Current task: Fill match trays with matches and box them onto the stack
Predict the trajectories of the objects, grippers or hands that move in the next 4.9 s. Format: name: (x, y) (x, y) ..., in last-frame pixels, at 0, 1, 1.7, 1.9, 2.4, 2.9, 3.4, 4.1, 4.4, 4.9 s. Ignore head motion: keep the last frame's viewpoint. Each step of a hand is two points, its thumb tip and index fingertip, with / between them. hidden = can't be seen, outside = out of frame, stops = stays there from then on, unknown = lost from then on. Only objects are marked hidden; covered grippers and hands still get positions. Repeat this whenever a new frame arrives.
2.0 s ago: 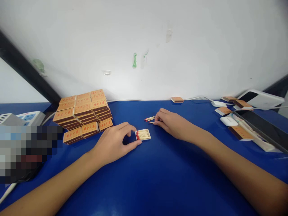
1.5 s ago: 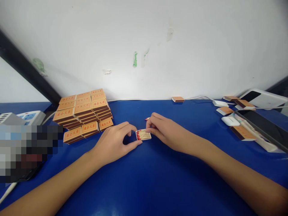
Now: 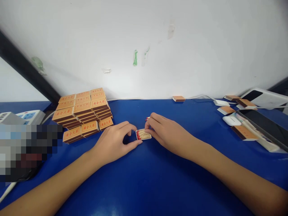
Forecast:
red-tipped matchstick: hidden (151, 121) (143, 132) hidden hidden hidden hidden hidden hidden hidden
right hand: (147, 129)/(148, 131) (154, 120)/(153, 122) (147, 129)/(146, 132) (149, 130)/(148, 132) (149, 132)/(147, 133) (148, 133)/(148, 135) (147, 132)/(145, 134) (146, 131)/(146, 133) (148, 131)/(144, 133) (152, 124)/(147, 125)

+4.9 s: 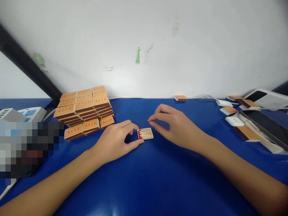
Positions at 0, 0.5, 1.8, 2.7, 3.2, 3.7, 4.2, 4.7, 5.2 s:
match tray filled with matches: (145, 134) (145, 133) (143, 130) (142, 130) (143, 131) (142, 130) (141, 125) (141, 124) (140, 121)
orange matchbox sleeve: (181, 98) (181, 98) (163, 115) (162, 113) (159, 116) (157, 123) (155, 123) (154, 120) (154, 118)
left hand: (142, 140)/(138, 133) (141, 139)/(138, 132) (140, 135)/(135, 129) (140, 135)/(135, 130) (140, 136)/(134, 131) (141, 136)/(138, 128) (139, 133)/(137, 126) (138, 132)/(138, 124) (137, 129)/(138, 119)
right hand: (154, 123)/(148, 123) (155, 121)/(156, 124) (163, 118)/(171, 110) (167, 104)/(164, 108) (166, 114)/(159, 108) (160, 128)/(158, 123) (159, 129)/(154, 121) (157, 126)/(152, 117) (156, 125)/(149, 114)

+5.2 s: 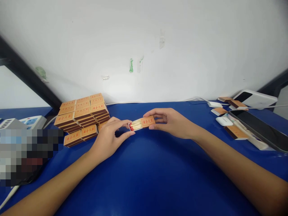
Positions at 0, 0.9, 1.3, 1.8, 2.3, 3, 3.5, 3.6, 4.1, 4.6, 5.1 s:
match tray filled with matches: (136, 125) (138, 126) (139, 128) (140, 130) (140, 131) (136, 146) (138, 145) (138, 144) (141, 143) (137, 137) hidden
orange matchbox sleeve: (148, 122) (151, 124) (150, 125) (151, 127) (150, 129) (141, 147) (145, 143) (145, 142) (145, 142) (144, 136) (103, 123)
left hand: (133, 133)/(133, 123) (137, 135)/(134, 122) (137, 137)/(135, 124) (138, 139)/(136, 126) (140, 141)/(137, 127) (147, 160)/(138, 143) (142, 140)/(144, 134) (141, 137)/(144, 133) (142, 140)/(144, 136) (140, 143)/(142, 132) (99, 127)/(98, 120)
right hand: (150, 128)/(143, 118) (145, 120)/(140, 119) (145, 117)/(140, 122) (145, 117)/(141, 122) (146, 115)/(139, 121) (136, 132)/(128, 132) (137, 126)/(133, 129) (139, 124)/(134, 129) (138, 126)/(133, 133) (143, 121)/(138, 123) (148, 118)/(145, 119)

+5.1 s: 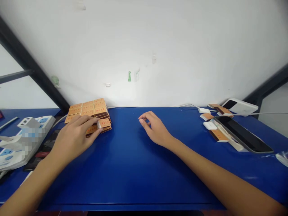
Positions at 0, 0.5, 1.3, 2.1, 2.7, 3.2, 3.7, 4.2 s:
left hand: (101, 127)/(101, 121) (105, 132)/(105, 128) (83, 139)/(68, 142) (88, 136)/(74, 141) (89, 136)/(74, 141) (89, 136)/(70, 137) (134, 129)/(128, 128) (137, 134)/(134, 133)
right hand: (141, 120)/(139, 122) (141, 123)/(139, 125) (121, 131)/(126, 130) (105, 131)/(111, 126) (105, 130)/(112, 125) (106, 131)/(115, 124) (147, 123)/(149, 123) (151, 121)/(153, 123)

